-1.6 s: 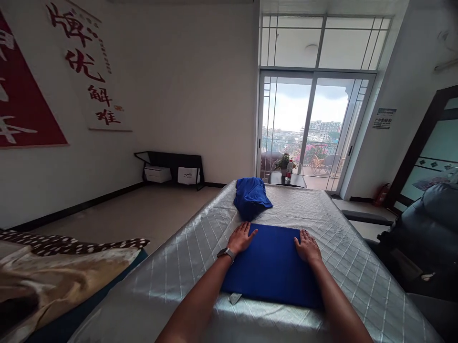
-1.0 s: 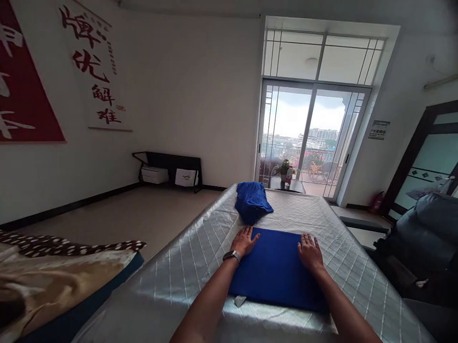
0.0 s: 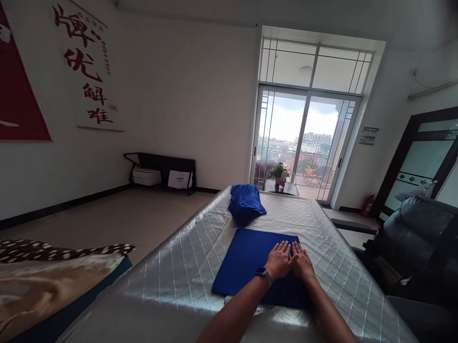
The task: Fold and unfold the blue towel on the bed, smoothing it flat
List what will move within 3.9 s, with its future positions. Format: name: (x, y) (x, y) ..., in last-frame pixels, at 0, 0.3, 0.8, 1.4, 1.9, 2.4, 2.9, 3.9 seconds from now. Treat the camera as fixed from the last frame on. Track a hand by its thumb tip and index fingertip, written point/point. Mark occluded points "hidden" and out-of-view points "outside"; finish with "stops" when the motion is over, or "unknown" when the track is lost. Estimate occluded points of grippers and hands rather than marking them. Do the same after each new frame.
left hand: (293, 255)/(289, 245) (277, 252)/(271, 243) (251, 249)/(242, 240) (251, 249)/(243, 239) (254, 243)/(244, 237) (288, 264)/(281, 252) (245, 260)/(238, 248) (258, 263)/(252, 249)
right hand: (289, 255)/(293, 244) (288, 253)/(293, 243) (288, 253)/(294, 243) (289, 264)/(296, 253) (289, 264)/(296, 252) (291, 265)/(296, 253) (290, 264)/(297, 252) (289, 280)/(297, 266)

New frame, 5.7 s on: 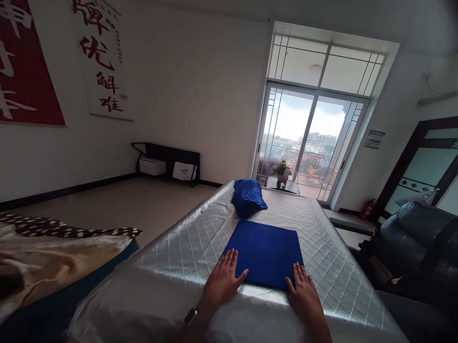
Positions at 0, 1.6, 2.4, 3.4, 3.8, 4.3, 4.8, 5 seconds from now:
left hand: (246, 270)/(238, 250) (230, 287)/(227, 268) (228, 284)/(223, 268) (299, 266)/(297, 254) (266, 252)/(262, 242) (242, 244)/(235, 235) (240, 242)/(235, 234) (238, 240)/(235, 234)
right hand: (288, 280)/(293, 266) (289, 281)/(292, 267) (291, 273)/(294, 258) (293, 269)/(292, 255) (290, 264)/(293, 253) (289, 265)/(293, 254) (290, 244)/(293, 236) (288, 242)/(292, 236)

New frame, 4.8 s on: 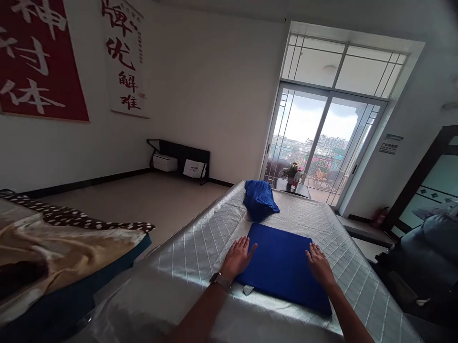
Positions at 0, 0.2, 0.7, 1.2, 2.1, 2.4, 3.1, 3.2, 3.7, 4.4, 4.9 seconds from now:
left hand: (256, 248)/(250, 239) (254, 246)/(250, 239) (256, 243)/(251, 238) (317, 263)/(311, 251) (267, 240)/(257, 232) (267, 241)/(258, 232) (262, 235)/(252, 228) (270, 237)/(260, 229) (306, 245)/(299, 238) (266, 231)/(257, 224) (262, 230)/(257, 223)
right hand: (308, 254)/(310, 245) (304, 251)/(307, 244) (305, 253)/(308, 245) (307, 258)/(306, 247) (305, 254)/(308, 246) (303, 246)/(307, 239) (303, 246)/(306, 239) (303, 246)/(306, 238) (303, 247)/(306, 239) (303, 245)/(306, 238) (309, 250)/(304, 239)

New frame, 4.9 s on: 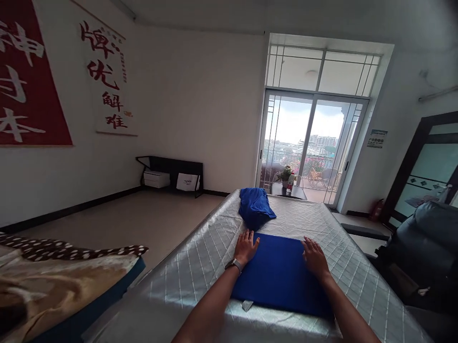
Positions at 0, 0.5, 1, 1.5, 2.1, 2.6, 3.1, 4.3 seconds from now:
folded blue towel: (280, 272) (282, 273) (283, 274) (283, 267) (301, 285) (304, 224) (301, 218) (302, 219)
left hand: (258, 239)/(253, 232) (249, 311)/(248, 301) (263, 311)/(252, 298) (233, 293)/(241, 291) (240, 254)/(244, 248) (278, 195)/(279, 195) (283, 221)/(283, 224) (249, 218)/(247, 219)
right hand: (306, 253)/(301, 243) (329, 317)/(324, 314) (331, 314)/(323, 317) (333, 297)/(326, 297) (382, 286)/(370, 271) (340, 200)/(339, 202) (328, 217)/(330, 216) (331, 233)/(330, 235)

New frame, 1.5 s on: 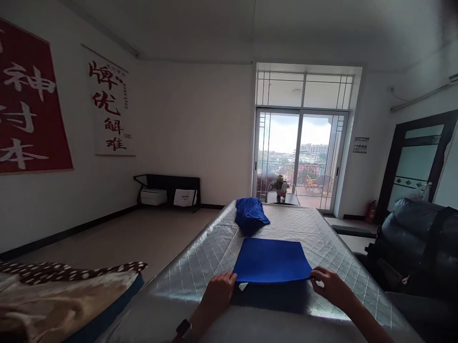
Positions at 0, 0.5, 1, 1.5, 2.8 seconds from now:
folded blue towel: (272, 261) (282, 268) (292, 225) stops
left hand: (229, 286)/(237, 284) (232, 244)/(236, 242) (267, 200)/(268, 201) (275, 225)/(276, 228) (244, 224)/(242, 225)
right hand: (313, 279)/(308, 281) (339, 258)/(332, 249) (320, 200)/(320, 202) (315, 218)/(318, 216) (320, 233)/(320, 235)

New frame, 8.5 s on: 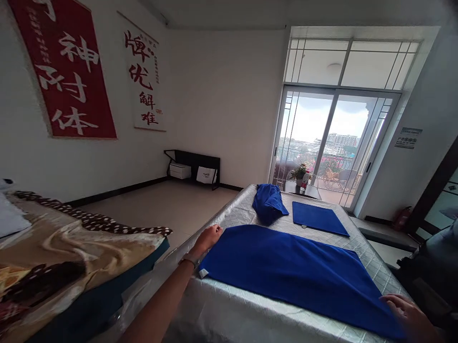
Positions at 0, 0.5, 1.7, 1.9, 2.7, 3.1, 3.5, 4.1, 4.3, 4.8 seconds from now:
left hand: (222, 229)/(222, 234) (235, 223)/(236, 221) (247, 228)/(245, 222) stops
right hand: (386, 301)/(382, 303) (349, 268)/(348, 261) (282, 239)/(281, 233) (254, 235)/(255, 227) (298, 245)/(299, 238) (339, 257)/(340, 249) (340, 256)/(342, 249) (342, 257)/(344, 250) (336, 247)/(336, 241) (254, 235)/(256, 228)

